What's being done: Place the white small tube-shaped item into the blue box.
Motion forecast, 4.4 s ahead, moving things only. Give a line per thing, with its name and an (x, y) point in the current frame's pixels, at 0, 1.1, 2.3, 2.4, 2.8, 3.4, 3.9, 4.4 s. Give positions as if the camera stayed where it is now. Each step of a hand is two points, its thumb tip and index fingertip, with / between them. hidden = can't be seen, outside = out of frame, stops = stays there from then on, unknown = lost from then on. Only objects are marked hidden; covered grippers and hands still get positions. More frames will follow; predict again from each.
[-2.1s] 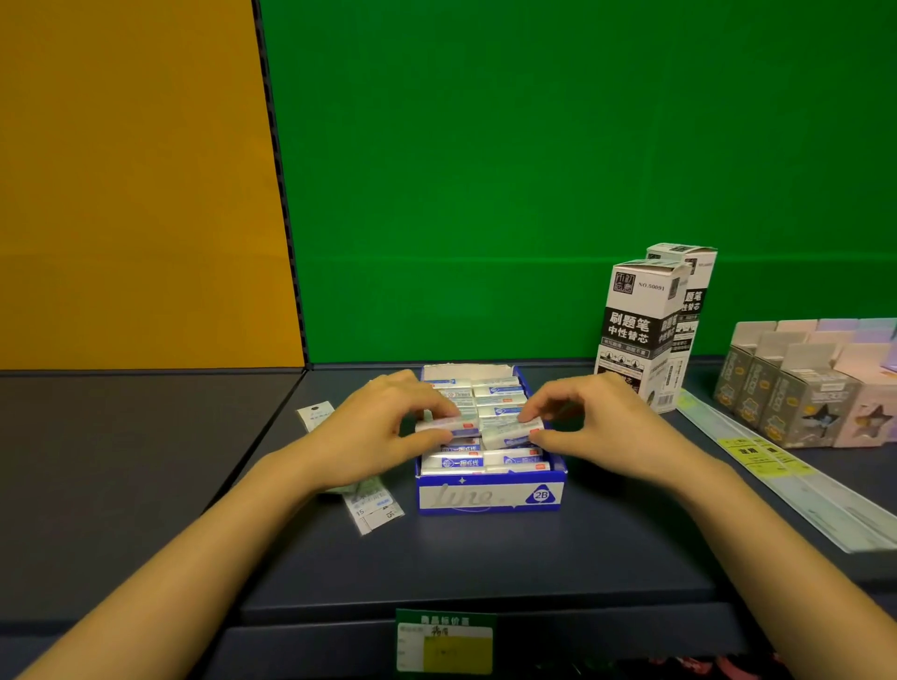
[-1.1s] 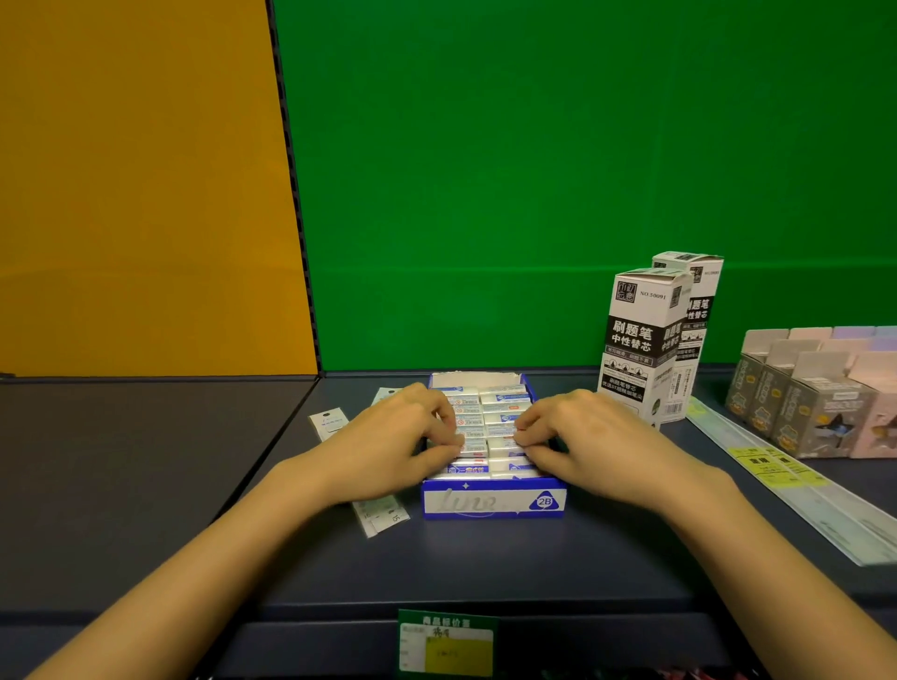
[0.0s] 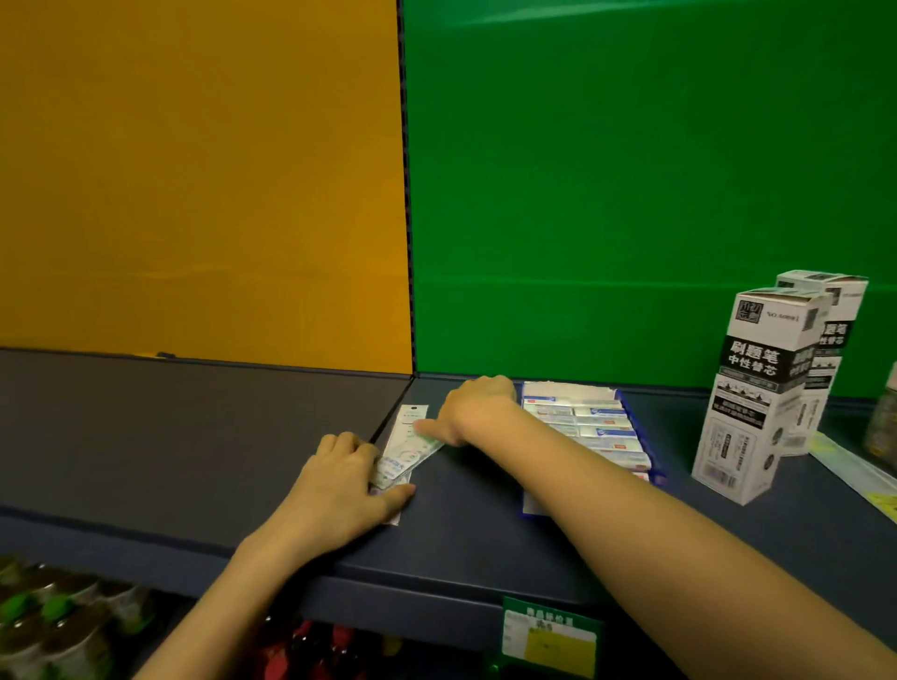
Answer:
short ruler in white sleeve: (408, 456) (369, 461) (675, 478) outside outside hidden outside outside
short ruler in white sleeve: (405, 442) (438, 455) outside outside hidden hidden hidden outside
left hand: (419, 484)/(389, 449) (392, 465)/(360, 463) (681, 477)/(658, 468) (875, 510)/(816, 501) outside outside outside outside
right hand: (416, 416)/(465, 412) (425, 450)/(451, 432) (883, 485)/(837, 500) outside unknown

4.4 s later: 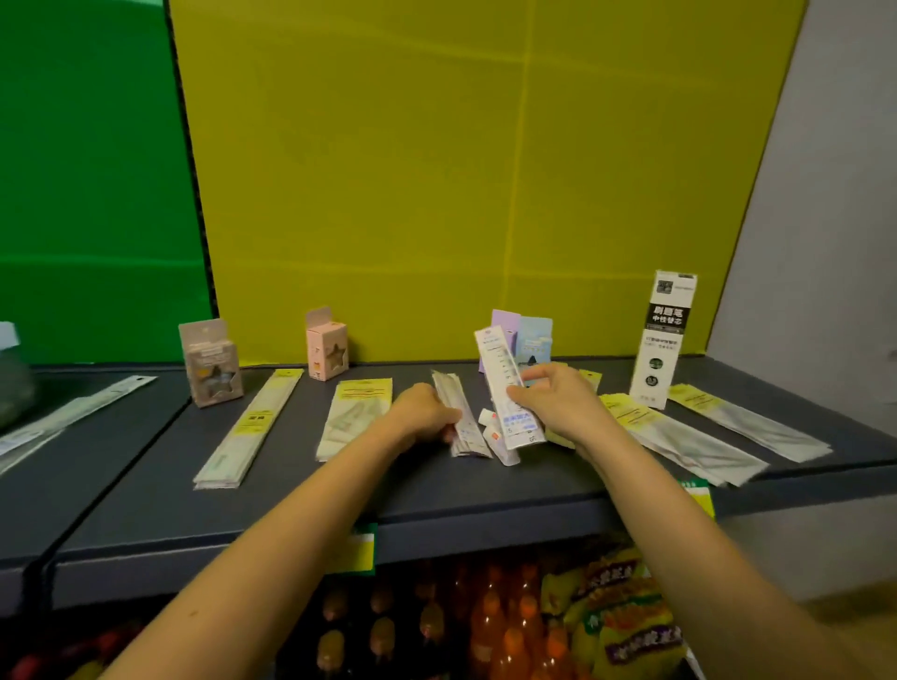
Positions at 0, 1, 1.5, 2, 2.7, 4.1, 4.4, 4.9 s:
short ruler in white sleeve: (458, 414) (466, 395) (466, 395) (466, 395) hidden hidden hidden hidden
short ruler in white sleeve: (509, 387) (469, 395) (469, 395) (469, 395) hidden hidden hidden hidden
pair of white erasers: (499, 442) (499, 442) (506, 449) (528, 434) (508, 420) hidden hidden hidden
pair of white erasers: hidden hidden (513, 398) (503, 397) (544, 359) outside outside outside
left hand: (455, 411)/(452, 430) (455, 395)/(450, 390) (500, 453)/(531, 439) (525, 444)/(531, 432) (513, 423)/(517, 410) unknown
right hand: (505, 386)/(513, 378) (494, 368)/(493, 375) (502, 400)/(531, 407) (506, 406)/(528, 403) (535, 370)/(539, 364) outside outside outside

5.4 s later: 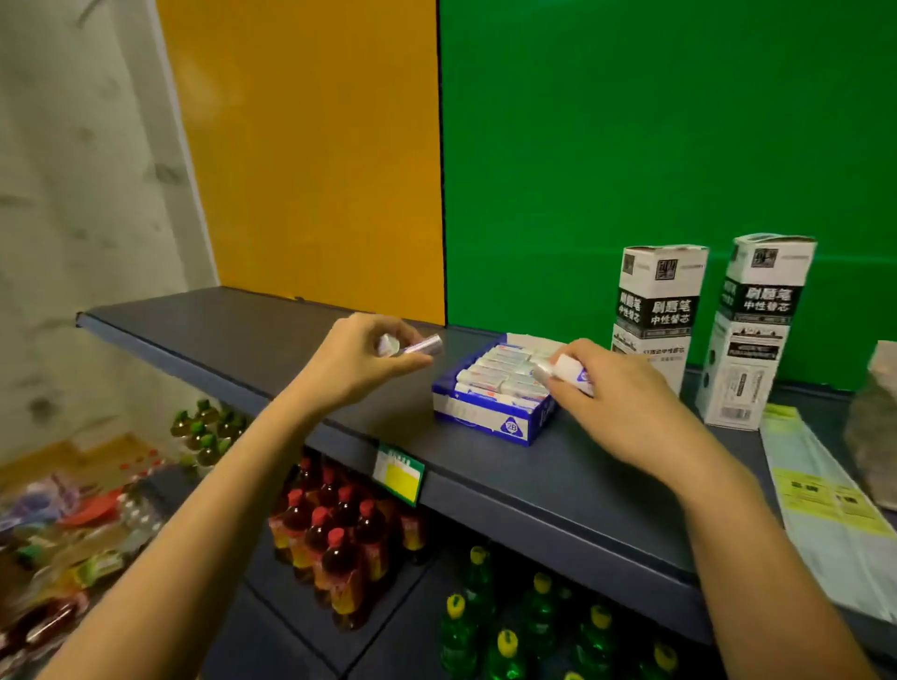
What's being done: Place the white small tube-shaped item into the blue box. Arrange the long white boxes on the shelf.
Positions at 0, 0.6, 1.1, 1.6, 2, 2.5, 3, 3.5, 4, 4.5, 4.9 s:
pair of white erasers: (409, 345) (472, 372) (472, 378) (453, 338) (463, 372) (466, 384) (465, 383) (465, 383) hidden hidden hidden
pair of white erasers: (563, 372) (538, 381) (535, 393) (533, 370) (525, 392) (526, 402) (522, 403) (522, 403) hidden hidden hidden
tall white pen refill box: (655, 320) (655, 320) (655, 320) (655, 320) (655, 320) (655, 320) (655, 320) (655, 320) (646, 347) (631, 326) (799, 280)
tall white pen refill box: (754, 332) (754, 332) (754, 332) (754, 332) (754, 332) (754, 332) (754, 332) (754, 332) (748, 332) (736, 321) outside
left hand: (432, 354)/(426, 345) (482, 386)/(488, 371) (476, 386)/(490, 375) (458, 337)/(466, 344) (468, 378)/(486, 365) (462, 384)/(485, 383) (446, 378)/(481, 384) (491, 339)/(515, 329) (666, 368)/(623, 307) (652, 356)/(640, 315) (815, 335)/(840, 272)
right hand: (541, 366)/(546, 350) (501, 376)/(506, 354) (497, 389)/(503, 372) (493, 358)/(502, 350) (499, 390)/(496, 365) (508, 395)/(503, 383) (496, 385)/(496, 392) (587, 367)/(560, 366) (718, 341)/(812, 291) (697, 330)/(741, 299) outside

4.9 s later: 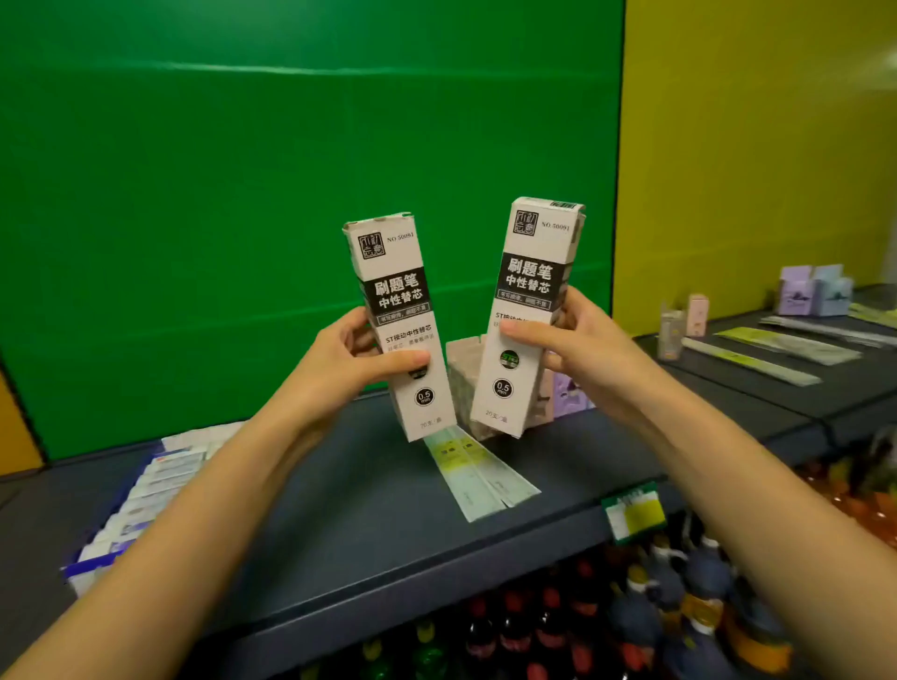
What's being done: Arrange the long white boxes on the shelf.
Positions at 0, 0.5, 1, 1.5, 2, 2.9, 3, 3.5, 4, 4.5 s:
tall white pen refill box: (401, 327) (807, 344) outside outside outside outside (896, 262) stops
tall white pen refill box: (527, 318) outside outside outside outside outside outside outside outside outside
left hand: (422, 361)/(418, 317) (825, 376)/(804, 333) outside outside outside outside/(884, 256) outside/(875, 260) outside/(877, 256) outside/(882, 261) outside
right hand: (498, 329)/(510, 297) outside outside outside outside outside outside outside outside outside

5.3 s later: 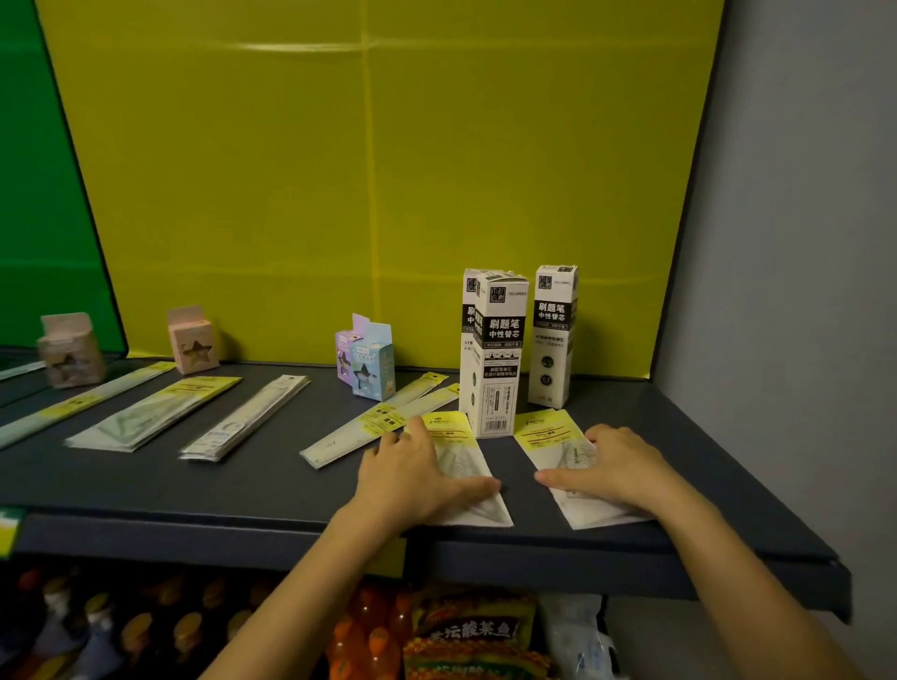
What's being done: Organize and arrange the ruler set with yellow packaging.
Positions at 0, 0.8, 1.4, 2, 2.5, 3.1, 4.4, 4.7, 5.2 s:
set square packs with yellow tops: (460, 470) (421, 473) (371, 431) (54, 415) (110, 390) (129, 412) (137, 409) stops
set square packs with yellow tops: (575, 467) (586, 456) (652, 408) (416, 358) (183, 371) (154, 385) (138, 406) stops
left hand: (501, 478)/(424, 420) (469, 482)/(414, 440) (398, 433)/(375, 399) (67, 414)/(46, 382) (111, 390)/(114, 347) (132, 392)/(165, 381) (133, 385)/(163, 390) (139, 343)/(156, 341) (316, 414)/(326, 419)
right hand: (531, 470)/(580, 435) (543, 464)/(585, 447) (630, 399)/(652, 389) (400, 357)/(431, 321) (184, 356)/(211, 345) (156, 381)/(180, 375) (152, 378)/(152, 384) (188, 366)/(222, 350) (312, 410)/(405, 420)

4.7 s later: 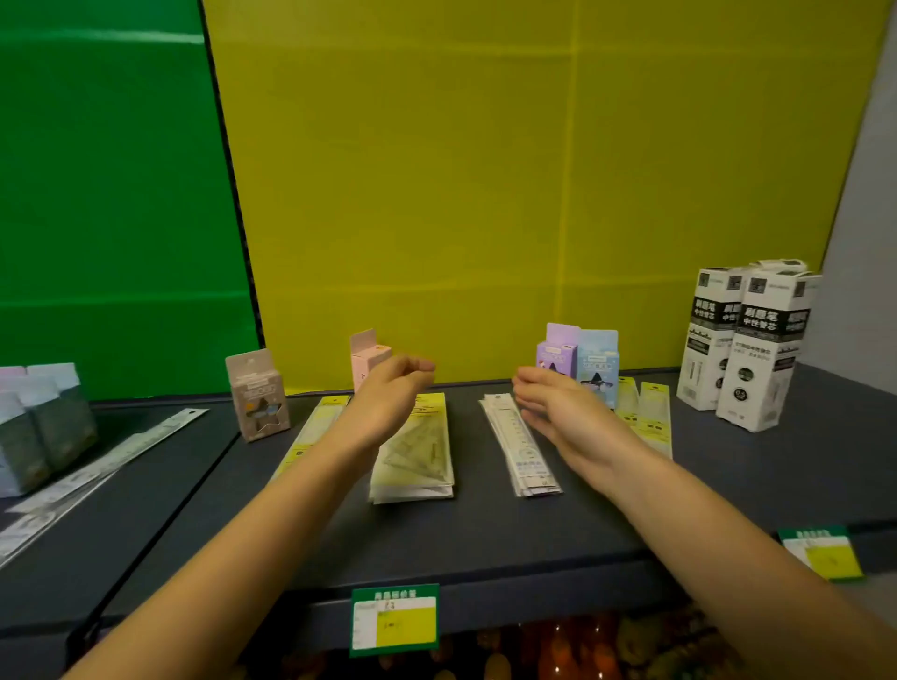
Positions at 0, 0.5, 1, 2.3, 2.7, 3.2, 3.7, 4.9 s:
long ruler with yellow label: (626, 405) (630, 419) (637, 427) (486, 334) (324, 416) (287, 471) (284, 465) (301, 449)
long ruler with yellow label: (655, 419) (651, 431) (684, 417) (639, 338) (408, 401) (305, 450) (298, 464) (305, 449)
left hand: (431, 374)/(442, 370) (630, 428)/(615, 432) (685, 419)/(620, 420) (482, 358)/(504, 365) (307, 437)/(318, 442) (294, 451)/(272, 484) (275, 438)/(291, 443) (371, 394)/(366, 382)
right hand: (509, 392)/(506, 372) (620, 424)/(651, 424) (682, 420)/(697, 436) (654, 342)/(661, 386) (406, 415)/(409, 444) (310, 446)/(317, 482) (301, 455)/(322, 446) (436, 377)/(446, 371)

